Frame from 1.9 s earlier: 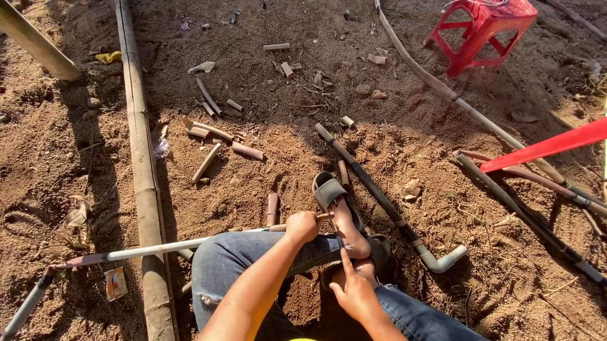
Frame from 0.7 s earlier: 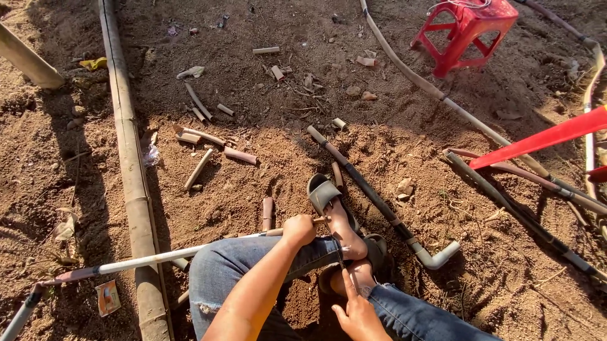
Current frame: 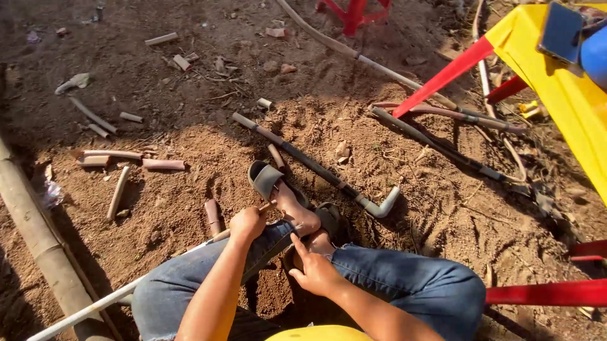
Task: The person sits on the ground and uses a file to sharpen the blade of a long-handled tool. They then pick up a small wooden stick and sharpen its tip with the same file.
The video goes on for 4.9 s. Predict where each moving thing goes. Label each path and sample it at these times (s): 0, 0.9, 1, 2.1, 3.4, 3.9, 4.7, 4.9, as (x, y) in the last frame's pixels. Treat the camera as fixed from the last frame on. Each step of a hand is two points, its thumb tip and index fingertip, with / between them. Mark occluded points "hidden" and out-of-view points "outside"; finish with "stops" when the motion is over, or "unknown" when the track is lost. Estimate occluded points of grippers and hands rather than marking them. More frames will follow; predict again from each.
long white and brown jointed pipe: (116, 296) (115, 303) (110, 301) (79, 314) (92, 303) (78, 315) (116, 303) (111, 303)
right hand: (296, 271)/(297, 231) (293, 272)/(293, 232) (294, 275)/(295, 235) (298, 278)/(300, 238) (294, 266)/(297, 226) (292, 275)/(294, 234) (290, 274)/(292, 235) (290, 284)/(291, 243)

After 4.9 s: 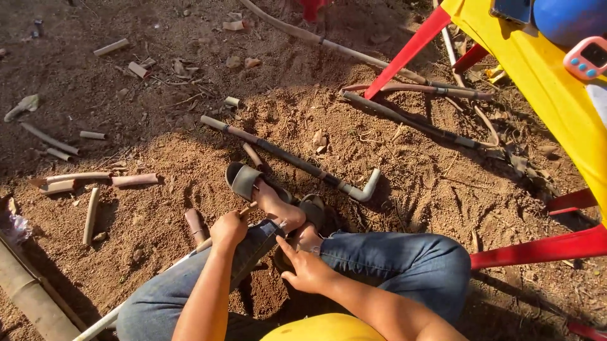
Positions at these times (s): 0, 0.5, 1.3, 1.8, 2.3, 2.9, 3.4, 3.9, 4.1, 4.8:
long white and brown jointed pipe: (106, 320) (98, 324) outside (71, 337) (157, 280) (115, 316) (78, 336) outside outside outside

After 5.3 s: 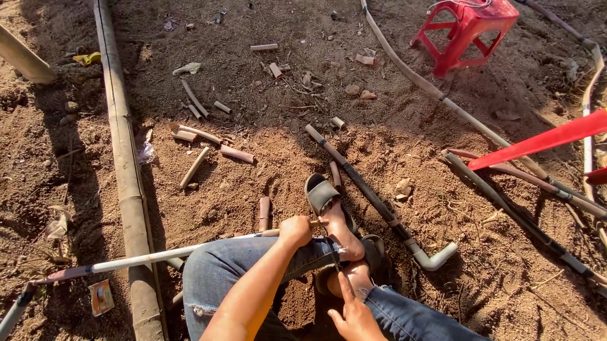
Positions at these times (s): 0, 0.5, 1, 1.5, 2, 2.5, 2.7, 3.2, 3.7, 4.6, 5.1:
long white and brown jointed pipe: (144, 260) (141, 256) (139, 253) (134, 255) stops
thin metal file or saw blade: (333, 251) (330, 250) (326, 247) (321, 247) (319, 247) (314, 243) (315, 243) (323, 242) (321, 240) (324, 244) (320, 250)
left hand: (310, 229)/(305, 233) (309, 229)/(302, 232) (306, 228)/(300, 232) (301, 228)/(295, 232) (298, 228)/(294, 234) (300, 228)/(296, 230) (298, 230)/(296, 231) (309, 225)/(294, 231) (310, 227)/(296, 231) (309, 213)/(295, 232) (304, 214)/(295, 230)
right hand: (332, 315)/(342, 272) (330, 314)/(343, 273) (326, 313)/(339, 272) (321, 312)/(333, 271) (322, 311)/(333, 268) (318, 301)/(327, 261) (321, 304)/(332, 265) (331, 299)/(340, 266) (334, 291)/(339, 271) (337, 288)/(335, 274) (330, 283)/(318, 287)

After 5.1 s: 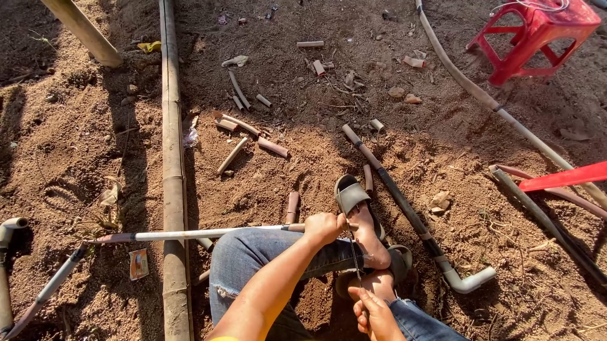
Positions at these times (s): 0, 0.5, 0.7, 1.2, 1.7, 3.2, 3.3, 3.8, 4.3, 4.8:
long white and brown jointed pipe: (182, 234) (182, 233) (182, 235) (181, 235) (182, 238) (184, 235) (185, 235) (184, 235) (184, 234) (194, 236)
thin metal file or saw blade: (355, 254) (352, 253) (352, 247) (351, 245) (352, 245) (354, 246) (353, 241) (355, 244) (357, 247) (363, 245)
left hand: (342, 216)/(331, 231) (340, 216)/(329, 232) (342, 216)/(331, 232) (341, 215)/(332, 229) (341, 217)/(331, 232) (346, 217)/(331, 233) (346, 217)/(332, 233) (344, 218)/(333, 229) (342, 217)/(334, 230) (330, 225)/(324, 225)
right hand: (363, 289)/(350, 291) (361, 289)/(347, 295) (367, 295)/(352, 303) (369, 296)/(355, 304) (366, 294)/(354, 303) (369, 298)/(356, 306) (366, 289)/(354, 297) (369, 296)/(357, 306) (373, 298)/(360, 308) (377, 306)/(377, 314)

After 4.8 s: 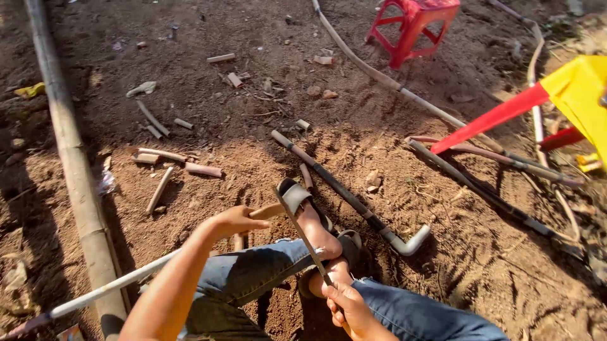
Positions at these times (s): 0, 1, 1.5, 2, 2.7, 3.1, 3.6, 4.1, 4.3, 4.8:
long white and brown jointed pipe: (116, 284) (170, 270) (118, 301) (116, 302) (150, 286) (133, 293) (109, 300) stops
thin metal file or saw blade: (303, 235) (297, 210) (311, 240) (299, 229) (309, 243) (305, 238) (294, 231) (292, 228) (294, 232) (295, 234)
left hand: (268, 226)/(262, 227) (266, 237)/(253, 235) (272, 246)/(274, 246) (275, 243)/(278, 242) (281, 243)/(280, 247) (282, 245)/(286, 246) (285, 224)/(273, 247) (279, 224)/(274, 237) (285, 226)/(274, 236) (280, 224)/(275, 237)
right hand: (327, 287)/(329, 294) (323, 275)/(325, 254) (328, 286)/(319, 258) (329, 293)/(325, 261) (331, 296)/(328, 265) (331, 293)/(324, 262) (326, 291)/(318, 260) (322, 289)/(318, 258) (321, 299)/(319, 263) (317, 300)/(318, 262)

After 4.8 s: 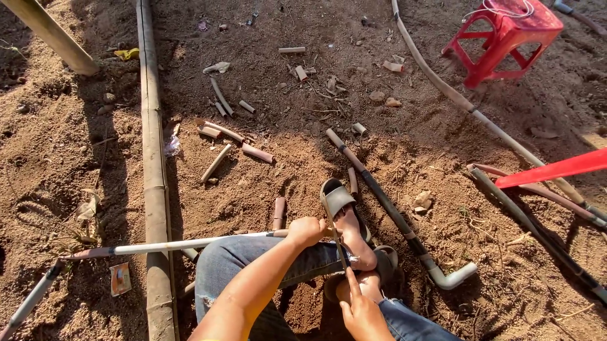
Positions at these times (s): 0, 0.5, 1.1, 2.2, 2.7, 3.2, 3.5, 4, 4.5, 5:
long white and brown jointed pipe: (164, 246) (165, 243) (163, 246) (249, 235) (239, 238) (164, 249) stops
thin metal file or saw blade: (336, 235) (336, 236) (336, 240) (345, 254) (342, 254) (339, 250) (332, 236) stops
right hand: (344, 305)/(353, 268) (342, 305)/(353, 268) (345, 318)/(357, 277) (347, 317)/(357, 277) (346, 318)/(356, 278) (346, 325)/(359, 286) (336, 304)/(348, 265) stops

